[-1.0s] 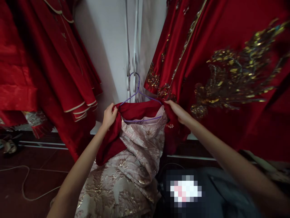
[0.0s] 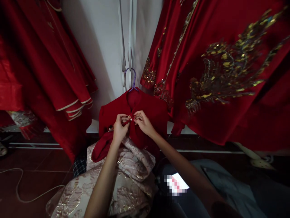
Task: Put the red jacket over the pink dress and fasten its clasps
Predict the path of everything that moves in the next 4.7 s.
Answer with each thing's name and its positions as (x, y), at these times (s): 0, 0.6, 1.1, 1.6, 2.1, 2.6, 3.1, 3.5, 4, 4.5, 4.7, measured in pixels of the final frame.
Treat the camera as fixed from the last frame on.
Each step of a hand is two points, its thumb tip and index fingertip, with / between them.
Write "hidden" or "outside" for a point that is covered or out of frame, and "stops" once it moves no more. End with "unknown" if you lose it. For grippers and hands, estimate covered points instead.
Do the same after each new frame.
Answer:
left hand: (130, 123)/(127, 118) (128, 122)/(128, 120) (129, 123)/(130, 119) (131, 121)/(132, 120) (127, 132)/(129, 122) (114, 135)/(113, 139) (132, 123)/(136, 124) (128, 134)/(129, 133) (122, 134)/(123, 133) (116, 129)/(110, 126) (115, 129)/(111, 126)
right hand: (136, 121)/(135, 117) (134, 119)/(134, 116) (134, 119)/(133, 117) (134, 120)/(133, 115) (132, 132)/(137, 121) (142, 133)/(141, 134) (149, 128)/(147, 128) (133, 137)/(132, 136) (123, 135)/(125, 130) (125, 134)/(128, 129) (120, 130)/(123, 127)

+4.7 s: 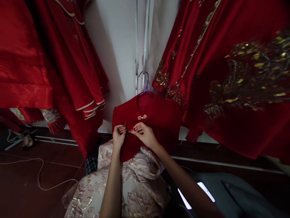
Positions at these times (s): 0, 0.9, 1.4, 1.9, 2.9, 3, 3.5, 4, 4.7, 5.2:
left hand: (126, 130)/(123, 127) (126, 129)/(125, 127) (132, 142)/(132, 138) (137, 143)/(138, 140) (135, 139)/(134, 139) (135, 141)/(133, 140) (135, 143)/(133, 140) (139, 141)/(136, 141) (139, 144)/(136, 140) (127, 129)/(128, 129)
right hand: (132, 132)/(135, 129) (129, 127)/(129, 125) (142, 140)/(140, 138) (146, 138)/(149, 138) (139, 136)/(138, 135) (139, 137)/(139, 135) (147, 134)/(145, 133) (140, 138)/(140, 138) (142, 138)/(141, 138) (147, 147)/(145, 147)

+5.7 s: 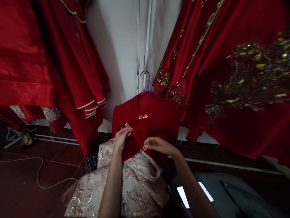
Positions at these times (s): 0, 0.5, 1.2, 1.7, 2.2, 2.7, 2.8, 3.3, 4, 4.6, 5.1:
red jacket with jeweled clasps: (145, 124) (148, 124) (151, 124) (152, 113) (144, 109) (118, 140) stops
pink brocade dress: (127, 181) (127, 181) (127, 181) (127, 181) (127, 181) (136, 164) (136, 165) (134, 167) (139, 168) (138, 169) (136, 166)
left hand: (131, 129)/(130, 128) (140, 121)/(141, 119) (147, 117)/(147, 117) (128, 109)/(130, 100) (115, 107)/(115, 106) (121, 110)/(120, 107) (123, 106)/(124, 107) (121, 122)/(118, 126) (146, 123)/(149, 123) (155, 125)/(157, 124) (119, 116)/(120, 117)
right hand: (147, 147)/(145, 147) (160, 152)/(158, 151) (164, 125)/(159, 117) (148, 108)/(161, 106) (165, 110)/(172, 112) (172, 106)/(171, 109) (173, 107)/(170, 108) (178, 127)/(178, 129) (196, 109)/(196, 109) (176, 100)/(175, 99) (174, 99)/(174, 99)

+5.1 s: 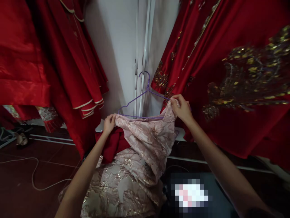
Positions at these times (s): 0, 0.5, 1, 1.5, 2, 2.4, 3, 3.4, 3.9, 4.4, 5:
red jacket with jeweled clasps: (114, 144) (114, 144) (114, 144) (115, 133) (133, 127) (128, 127) (124, 121) (136, 110) (143, 108) (148, 112) (147, 109)
pink brocade dress: (133, 167) (134, 166) (135, 162) (135, 160) (144, 163) (134, 166) stops
left hand: (116, 116)/(117, 117) (115, 113)/(116, 113) (115, 114)/(117, 112) (113, 108)/(113, 110) (131, 102)/(130, 103) (125, 105)/(125, 109) (123, 107)/(124, 109) (126, 108)/(122, 110) (127, 110)/(124, 112) (131, 115)/(129, 113) (128, 109)/(124, 110)
right hand: (171, 100)/(171, 99) (172, 100)/(171, 100) (169, 102)/(169, 103) (169, 103)/(169, 103) (167, 101)/(172, 108) (153, 117)/(156, 117) (143, 114)/(142, 109) (169, 100)/(165, 95) (177, 110)/(178, 108) (160, 111)/(165, 116) (158, 116)/(160, 114)

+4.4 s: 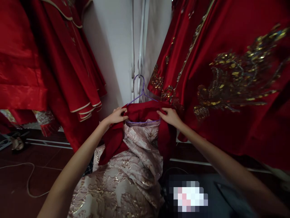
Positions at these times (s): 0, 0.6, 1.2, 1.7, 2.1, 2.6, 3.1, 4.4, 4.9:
red jacket with jeweled clasps: (140, 114) (138, 114) (140, 121) (140, 124) (140, 123) (140, 124) stops
left hand: (127, 117)/(125, 116) (123, 112)/(120, 113) (137, 127)/(136, 120) (140, 125)/(137, 123) (141, 125)/(140, 122) (143, 124)/(141, 124) (143, 123)/(141, 124) (124, 137)/(126, 137) (136, 144)/(137, 141)
right hand: (156, 113)/(161, 118) (153, 118)/(156, 116) (146, 124)/(149, 119) (146, 125)/(147, 122) (144, 122)/(146, 120) (144, 122)/(145, 120) (146, 123)/(144, 117) (153, 138)/(159, 130) (143, 134)/(151, 122)

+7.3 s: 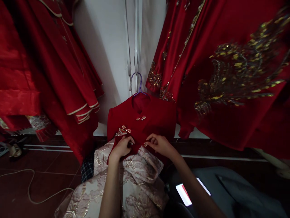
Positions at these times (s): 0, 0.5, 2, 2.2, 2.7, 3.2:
left hand: (130, 149)/(134, 144) (131, 140)/(132, 140) (127, 147)/(127, 141) (128, 147)/(127, 141) (130, 144)/(128, 143) (131, 142)/(127, 143)
right hand: (147, 143)/(147, 142) (147, 140)/(150, 139) (136, 146)/(139, 142) (135, 145)/(138, 142) (134, 145)/(134, 140) (134, 144)/(134, 140)

